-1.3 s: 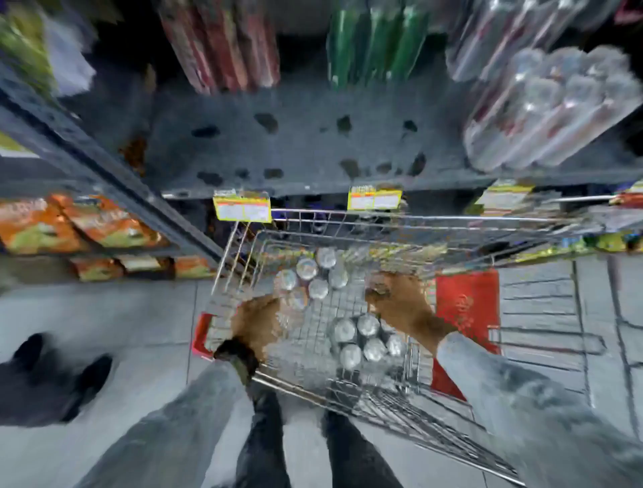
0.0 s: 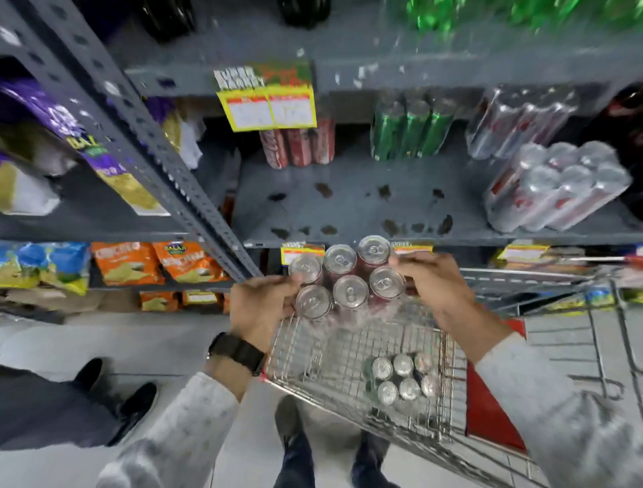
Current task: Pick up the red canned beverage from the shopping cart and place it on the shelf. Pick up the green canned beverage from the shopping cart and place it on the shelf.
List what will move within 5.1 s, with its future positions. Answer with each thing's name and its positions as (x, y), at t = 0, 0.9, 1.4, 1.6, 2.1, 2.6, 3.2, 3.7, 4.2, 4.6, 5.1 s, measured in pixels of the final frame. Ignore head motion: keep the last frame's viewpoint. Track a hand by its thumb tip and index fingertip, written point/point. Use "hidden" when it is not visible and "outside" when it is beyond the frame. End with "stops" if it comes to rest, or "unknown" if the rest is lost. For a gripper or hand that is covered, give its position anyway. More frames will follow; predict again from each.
six-pack of red cans: (345, 283) (301, 197) (282, 198) stops
six-pack of green cans: (402, 378) (402, 378) (402, 378) (402, 378) (405, 380) (411, 367) (441, 190) (425, 178) (421, 183) (429, 186) (427, 188)
left hand: (303, 282)/(301, 283) (264, 169)/(261, 189) (317, 283)/(317, 274) (358, 344)/(357, 343) (389, 369)/(386, 371) (391, 358)/(385, 362) (400, 191)/(400, 192) (400, 172)/(399, 172) (390, 166)/(393, 178) (393, 164)/(403, 177) (390, 169)/(389, 184)
right hand: (389, 260)/(390, 260) (327, 153)/(331, 159) (414, 269)/(405, 262) (437, 335)/(429, 335) (431, 368)/(430, 376) (445, 360)/(441, 359) (479, 166)/(483, 171) (456, 148)/(457, 151) (459, 152)/(447, 158) (474, 163)/(459, 159) (474, 161)/(481, 162)

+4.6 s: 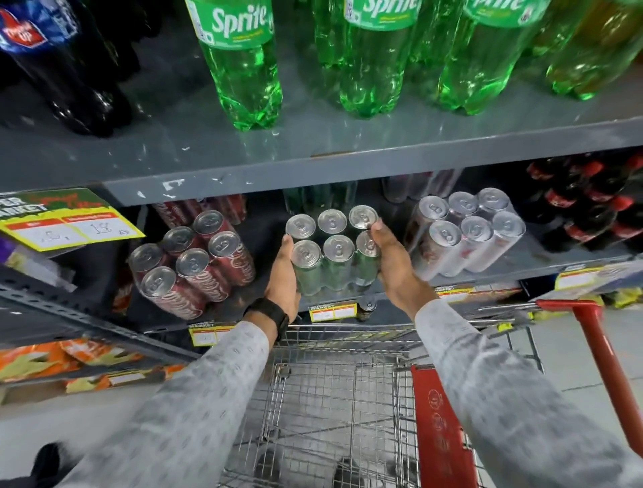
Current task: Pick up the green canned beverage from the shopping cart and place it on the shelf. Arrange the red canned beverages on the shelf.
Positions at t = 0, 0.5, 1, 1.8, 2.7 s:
six-pack of red cans: (191, 266) (191, 266) (199, 263) (204, 273) (84, 310)
left hand: (288, 233)/(308, 240) (282, 242)/(292, 251) (161, 273)/(148, 270) (154, 278)/(137, 260) (70, 320)/(69, 260)
right hand: (373, 223)/(358, 220) (370, 224)/(384, 218) (193, 249)/(219, 224) (202, 266)/(236, 248) (236, 251)/(244, 222)

